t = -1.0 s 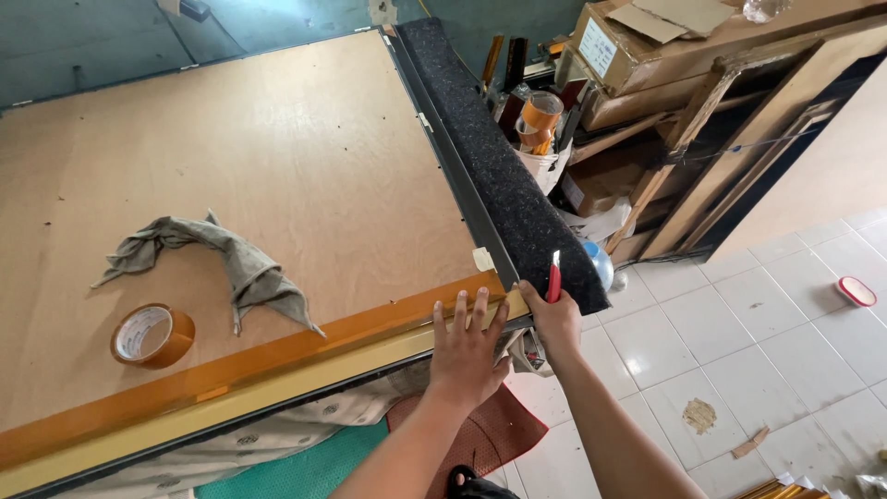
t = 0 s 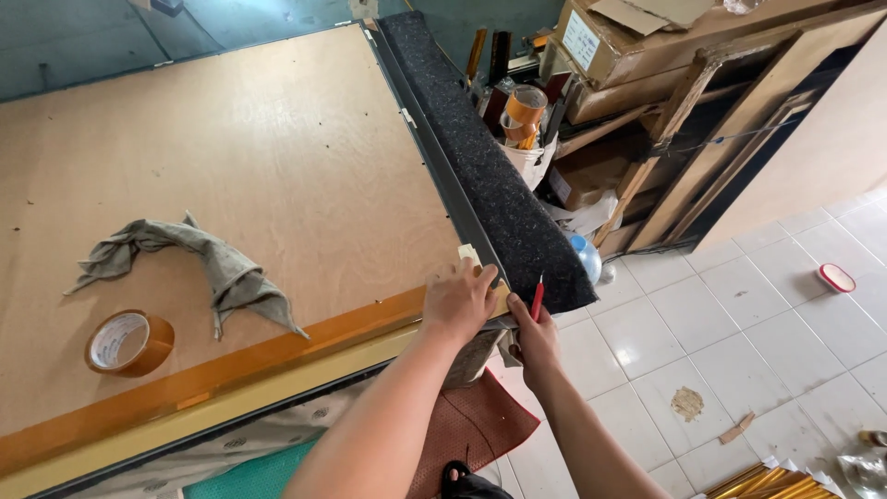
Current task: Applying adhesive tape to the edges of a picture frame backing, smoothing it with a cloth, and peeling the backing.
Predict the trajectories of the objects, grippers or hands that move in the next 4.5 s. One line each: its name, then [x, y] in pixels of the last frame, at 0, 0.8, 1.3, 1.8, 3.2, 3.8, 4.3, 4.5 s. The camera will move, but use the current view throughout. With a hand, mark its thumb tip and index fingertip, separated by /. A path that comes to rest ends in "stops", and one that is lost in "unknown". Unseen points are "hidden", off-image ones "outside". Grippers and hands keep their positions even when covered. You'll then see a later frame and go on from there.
red utility knife: [538, 301] [545, 286] [521, 319] [325, 287] [330, 253] stops
grey cloth rag: [208, 259] [208, 259] [208, 259] [208, 259] [322, 379] [211, 410] [154, 431] [199, 431]
left hand: [489, 290]/[486, 279] [501, 302]/[486, 279] [395, 381]/[380, 335] [212, 436]/[175, 399] [211, 427]/[224, 450] [62, 457]/[95, 472] [77, 452]/[104, 470] [72, 456]/[102, 474]
right hand: [508, 295]/[516, 310] [510, 288]/[527, 302] [498, 320]/[508, 321] [303, 304]/[311, 289] [311, 381]/[295, 364] [211, 422]/[184, 415] [140, 448]/[131, 439] [183, 431]/[172, 419]

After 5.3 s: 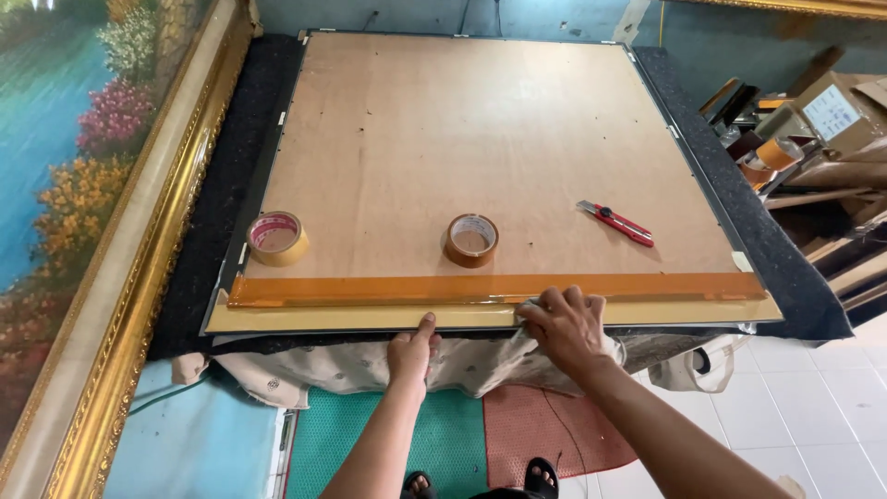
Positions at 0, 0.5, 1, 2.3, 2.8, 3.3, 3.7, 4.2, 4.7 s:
grey cloth rag: [527, 330] [527, 334] [586, 354] [794, 344] [520, 334] [351, 334] [332, 333] [445, 287] [549, 168]
left hand: [431, 319]/[431, 336] [429, 320]/[430, 336] [464, 354]/[492, 365] [622, 332]/[625, 344] [413, 341]/[429, 338] [287, 401]/[322, 390] [317, 395]/[303, 386] [430, 279]/[435, 277] [514, 197]/[521, 210]
right hand: [528, 320]/[527, 317] [528, 324]/[530, 314] [524, 347]/[503, 322] [702, 328]/[697, 317] [447, 358]/[425, 334] [278, 358]/[247, 347] [246, 351]/[226, 346] [444, 221]/[443, 211] [595, 186]/[591, 183]

